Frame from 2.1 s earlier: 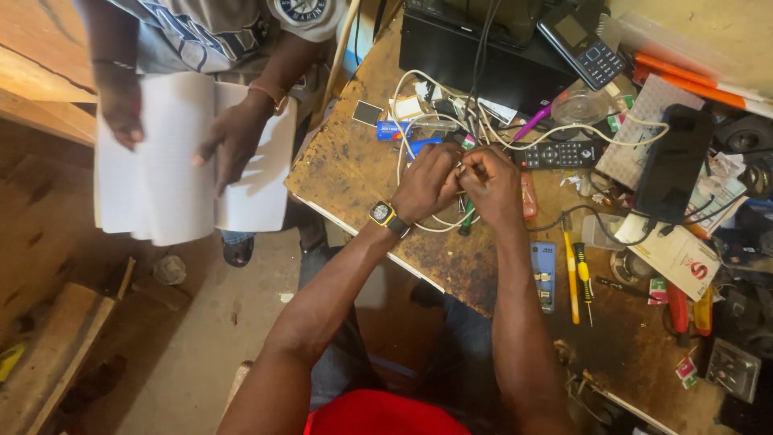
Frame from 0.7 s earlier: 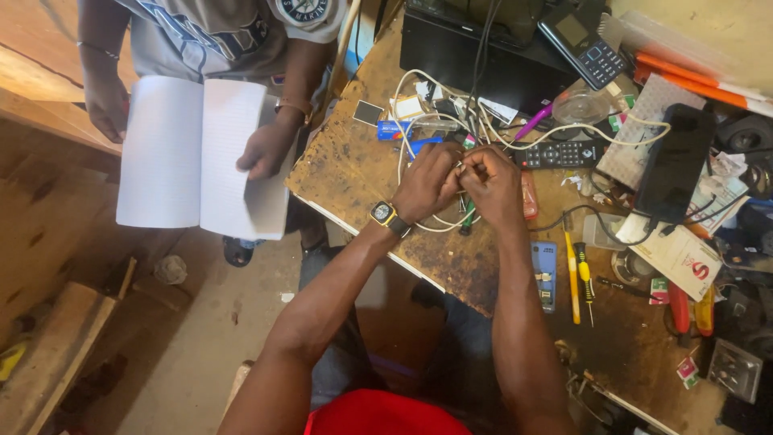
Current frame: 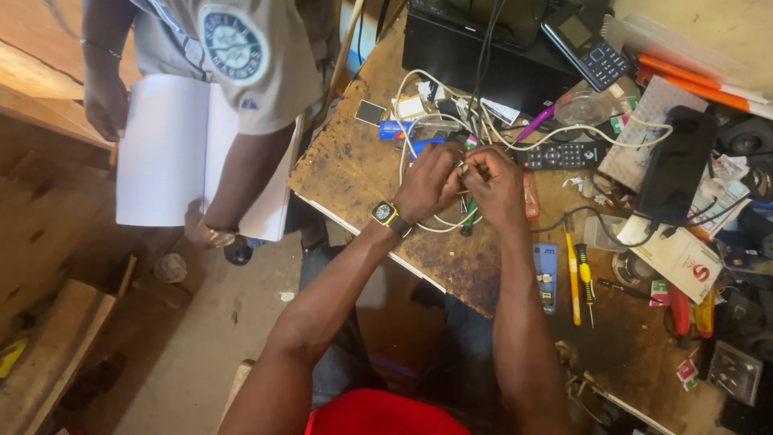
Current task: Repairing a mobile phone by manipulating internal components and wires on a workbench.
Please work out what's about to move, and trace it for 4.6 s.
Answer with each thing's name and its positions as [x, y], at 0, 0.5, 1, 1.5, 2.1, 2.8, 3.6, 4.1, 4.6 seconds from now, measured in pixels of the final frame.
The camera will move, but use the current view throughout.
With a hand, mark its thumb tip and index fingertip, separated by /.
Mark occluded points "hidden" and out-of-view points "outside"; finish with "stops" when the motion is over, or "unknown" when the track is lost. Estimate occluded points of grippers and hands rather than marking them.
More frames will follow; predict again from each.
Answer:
right hand: [467, 167]/[466, 166] [469, 166]/[465, 165] [468, 165]/[465, 165] [468, 167]/[467, 166] [468, 169]/[468, 170] [477, 160]/[472, 164] [480, 156]/[477, 157] [477, 154]/[470, 157] [482, 153]/[477, 154]

